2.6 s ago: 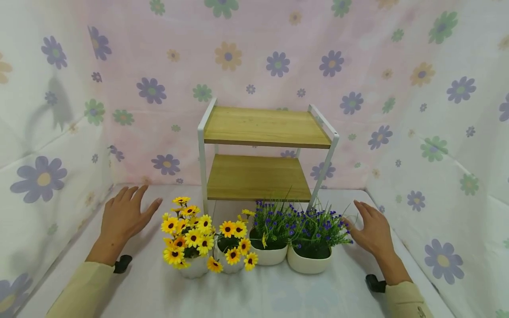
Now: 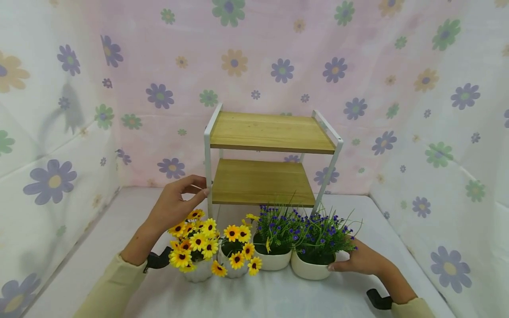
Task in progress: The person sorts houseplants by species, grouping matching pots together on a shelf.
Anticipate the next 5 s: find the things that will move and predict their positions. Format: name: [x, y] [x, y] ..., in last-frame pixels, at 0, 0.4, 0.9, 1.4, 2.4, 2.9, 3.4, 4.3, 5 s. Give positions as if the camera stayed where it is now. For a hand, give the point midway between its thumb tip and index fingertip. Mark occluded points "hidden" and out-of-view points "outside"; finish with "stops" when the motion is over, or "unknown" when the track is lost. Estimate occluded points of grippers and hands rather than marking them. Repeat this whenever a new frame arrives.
purple flowers in cream oval pot: [316, 249] [316, 249] [321, 246] [330, 240] [357, 208] [368, 172] [359, 129] [311, 99] [310, 103]
right hand: [321, 247] [318, 251] [325, 247] [333, 242] [361, 211] [370, 173] [358, 137] [315, 109] [315, 114]

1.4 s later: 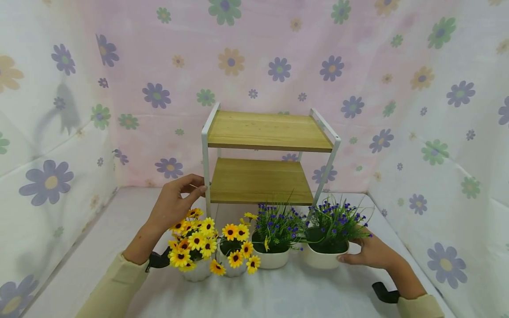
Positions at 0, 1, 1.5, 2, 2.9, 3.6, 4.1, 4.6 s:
purple flowers in cream oval pot: [328, 238] [355, 206] [365, 170] [356, 127] [308, 97] [307, 102] stops
right hand: [331, 240] [359, 209] [367, 171] [355, 135] [312, 107] [312, 113] [313, 112] [318, 110]

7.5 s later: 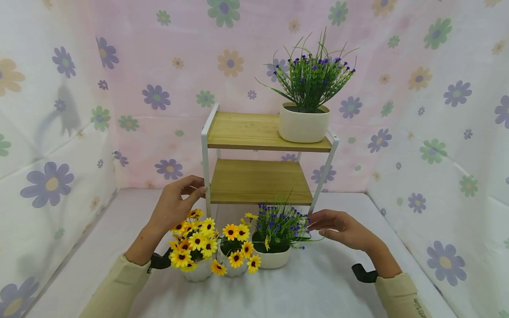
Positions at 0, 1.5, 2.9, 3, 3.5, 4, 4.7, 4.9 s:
purple flowers in cream oval pot: [273, 239] [274, 240] [286, 227] [286, 224] [291, 212] [284, 194] [270, 146] [260, 127]
right hand: [309, 226] [274, 240] [288, 228] [290, 226] [297, 221] [291, 198] [280, 146] [268, 132]

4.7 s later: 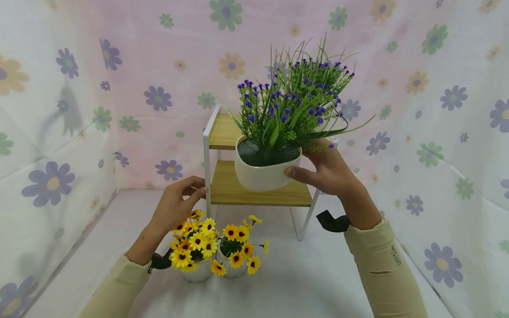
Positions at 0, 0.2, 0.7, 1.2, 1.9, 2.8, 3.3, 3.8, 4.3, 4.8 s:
purple flowers in cream oval pot: [270, 148] [261, 128] [248, 109] [239, 105] stops
right hand: [281, 147] [269, 133] [253, 122] [246, 115] [249, 112] [266, 162] [264, 202] [260, 219] [248, 239] [243, 247]

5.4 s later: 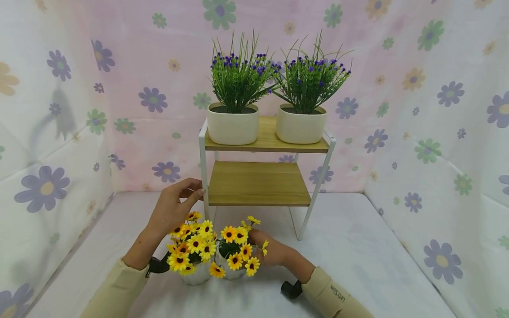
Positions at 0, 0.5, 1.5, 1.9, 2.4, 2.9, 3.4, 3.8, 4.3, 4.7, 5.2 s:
yellow sunflowers in white ribbed pot: [233, 252] [234, 251] [251, 234] [256, 230] [273, 208] [281, 189] [283, 181] [284, 181] [288, 176] stops
right hand: [235, 244] [239, 245] [248, 229] [254, 227] [270, 209] [276, 194] [279, 184] [279, 183] [282, 180] [287, 176] [288, 177]

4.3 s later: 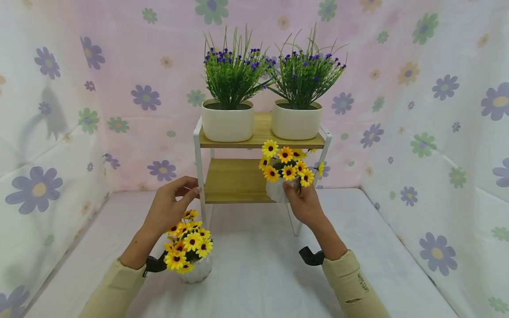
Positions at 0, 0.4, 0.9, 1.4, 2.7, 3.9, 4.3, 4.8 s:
dense yellow sunflowers in white ribbed pot: [190, 250] [190, 250] [190, 250] [190, 250] [193, 254] [232, 204] [231, 187] [228, 175]
right hand: [279, 176] [283, 173] [284, 173] [264, 204] [184, 258] [225, 216] [225, 201] [227, 183]

